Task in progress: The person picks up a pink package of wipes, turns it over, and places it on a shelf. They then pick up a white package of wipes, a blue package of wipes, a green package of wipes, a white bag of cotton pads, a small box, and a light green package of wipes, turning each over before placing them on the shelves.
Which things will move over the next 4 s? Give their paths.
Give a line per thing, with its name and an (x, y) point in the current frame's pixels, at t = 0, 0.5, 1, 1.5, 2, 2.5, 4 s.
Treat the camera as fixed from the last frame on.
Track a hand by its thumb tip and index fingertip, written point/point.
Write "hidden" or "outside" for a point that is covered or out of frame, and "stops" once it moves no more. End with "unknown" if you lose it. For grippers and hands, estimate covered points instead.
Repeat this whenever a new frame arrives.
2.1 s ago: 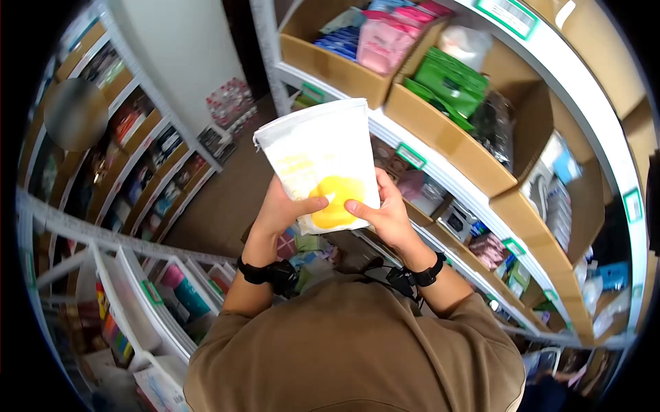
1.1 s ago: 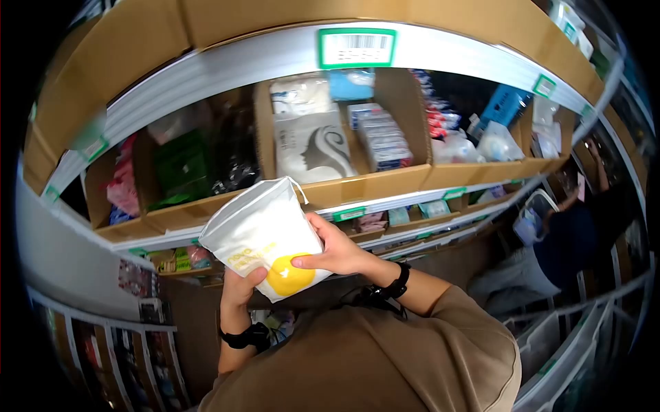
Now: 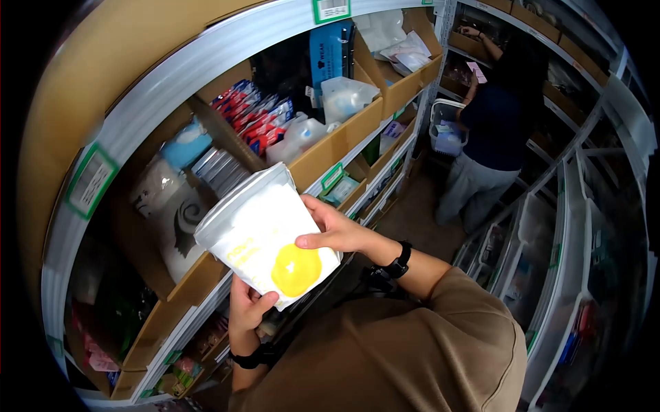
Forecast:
white drawstring bag of cotton pads with yellow print: (268, 237) (366, 140) (424, 100) (426, 140) (420, 154) (397, 154) (272, 365)
left hand: (274, 290)/(257, 252) (377, 172)/(346, 154) (428, 122)/(403, 109) (428, 157)/(415, 149) (418, 153)/(403, 148) (398, 161)/(378, 149) (289, 370)/(276, 369)
right hand: (297, 239)/(284, 206) (397, 143)/(373, 124) (442, 86)/(424, 74) (441, 131)/(426, 124) (428, 150)/(418, 142) (411, 151)/(391, 136) (270, 363)/(251, 356)

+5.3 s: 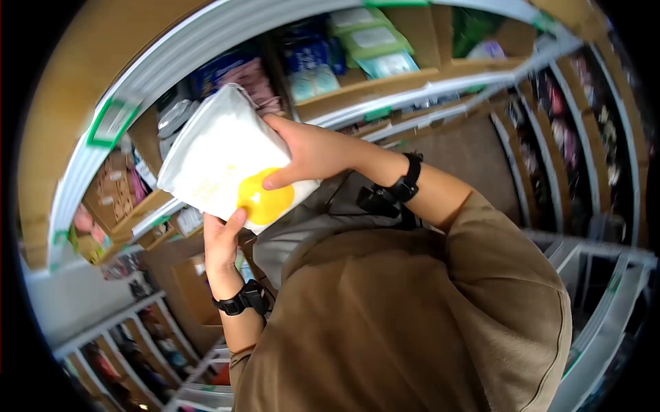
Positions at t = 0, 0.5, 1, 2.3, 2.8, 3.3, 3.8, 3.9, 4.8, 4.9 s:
white drawstring bag of cotton pads with yellow print: (235, 160) (349, 122) (501, 100) (408, 31) hidden hidden hidden hidden hidden hidden
left hand: (242, 206)/(228, 178) (324, 158)/(299, 128) (295, 25)/(289, 10) (334, 52)/(318, 34) (344, 72)/(333, 48) (334, 82)/(324, 54) (225, 174)/(218, 157) (216, 211)/(207, 196) (187, 310)/(190, 310) (184, 307)/(186, 306)
right hand: (268, 183)/(256, 131) (388, 123)/(375, 88) (514, 119)/(515, 94) (428, 35)/(420, 11) outside (307, 15)/(307, 15) (355, 105)/(348, 111) (350, 147)/(342, 143) (170, 291)/(173, 286) (178, 288)/(181, 281)

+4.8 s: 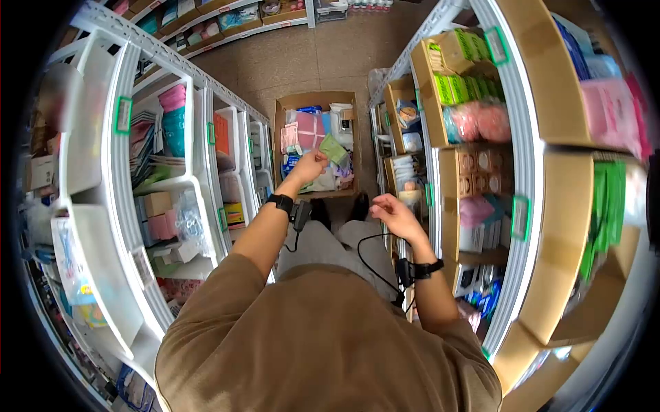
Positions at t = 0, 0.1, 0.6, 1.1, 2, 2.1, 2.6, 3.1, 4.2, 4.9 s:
small brown box with window: (346, 114) (346, 114) (346, 114) (350, 112) (366, 122) (383, 131) (447, 201) (469, 253) (473, 236) (484, 197)
cardboard bin of small boxes and pouches: (474, 204) (474, 204) (474, 204) (474, 204) (474, 204) (474, 204) (474, 204) (474, 204) (457, 205) (456, 207)
left hand: (327, 160)/(325, 158) (330, 153)/(328, 151) (336, 116)/(333, 109) (346, 116)/(347, 106) (359, 134)/(362, 111) (371, 144)/(381, 118) (415, 217)/(452, 153) (433, 245)/(479, 202) (428, 210)/(439, 203) (414, 217)/(424, 202)
right hand: (374, 207)/(374, 200) (363, 182)/(365, 180) (351, 173)/(355, 173) (375, 172)/(375, 172) (378, 162)/(390, 148) (391, 161)/(412, 145) (421, 229)/(473, 196) (454, 270)/(496, 251) (457, 244)/(483, 239) (470, 190)/(489, 194)

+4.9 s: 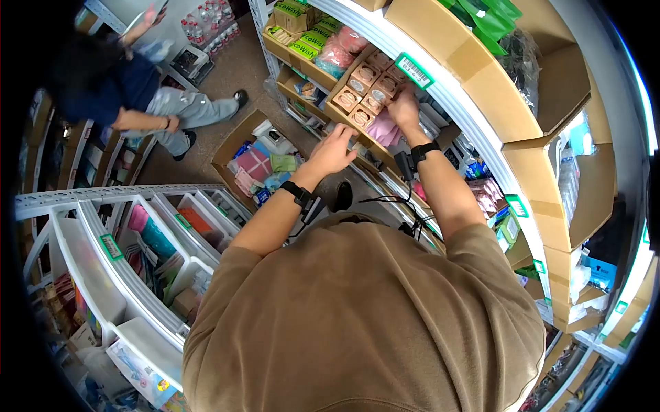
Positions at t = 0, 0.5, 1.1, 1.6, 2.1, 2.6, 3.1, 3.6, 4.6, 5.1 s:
small brown box with window: (396, 91) (389, 78) hidden hidden hidden hidden hidden hidden hidden hidden
blue Deeyeo wipes package: (262, 197) (262, 197) (262, 197) (262, 197) (262, 197) (262, 198) (260, 155) (288, 112) (521, 236) (524, 291)
cardboard bin of small boxes and pouches: (382, 115) (392, 104) (392, 88) (395, 99) stops
left hand: (356, 149)/(354, 133) (366, 136)/(359, 122) (378, 117)/(371, 100) (314, 173)/(314, 170) (279, 206)/(277, 208) (263, 195)/(269, 201) (251, 162)/(250, 160) (248, 84)/(265, 94) (529, 216)/(524, 214) (537, 274)/(523, 277)
right hand: (384, 96)/(402, 85) (375, 120)/(381, 108) (373, 102)/(371, 97) (348, 128)/(349, 124) (317, 178)/(317, 175) (324, 179)/(323, 177) (299, 155)/(299, 145) (302, 140)/(300, 129) (500, 256)/(509, 238) (509, 303)/(512, 297)

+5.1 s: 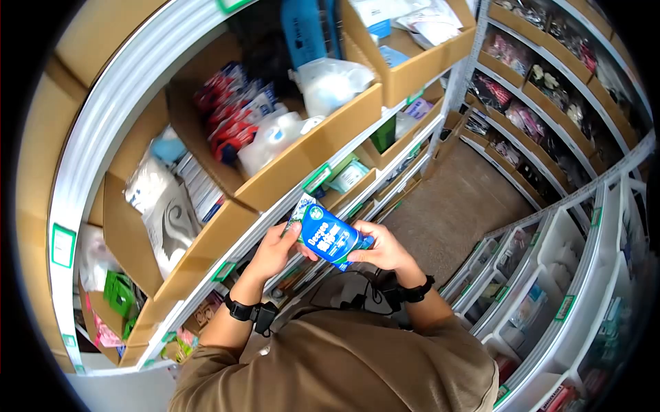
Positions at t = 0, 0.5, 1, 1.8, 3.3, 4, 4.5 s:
blue Deeyeo wipes package: (328, 235) (378, 236) (386, 237) hidden hidden hidden hidden
left hand: (296, 220)/(312, 235) (342, 204)/(355, 224) (359, 223)/(364, 230) (280, 244)/(279, 237) (258, 390)/(260, 387) (274, 346)/(276, 348) (269, 343)/(274, 344)
right hand: (348, 257)/(349, 241) (382, 265)/(389, 250) (396, 256)/(399, 246) (285, 171)/(286, 162) (236, 382)/(235, 380) (273, 348)/(274, 346) (277, 344)/(277, 342)

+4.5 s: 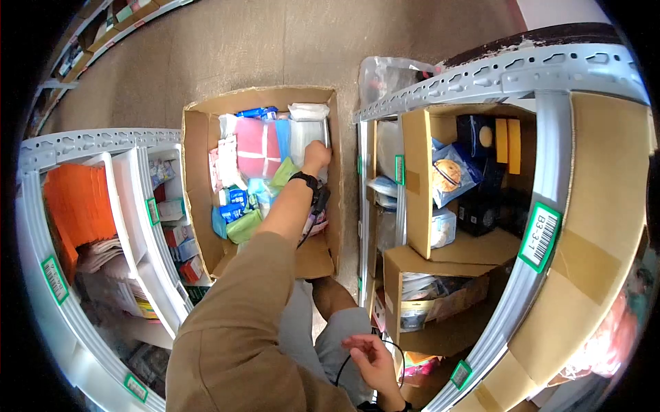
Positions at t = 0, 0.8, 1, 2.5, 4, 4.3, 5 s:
white wipes package with black label: (325, 134) hidden hidden hidden outside outside hidden

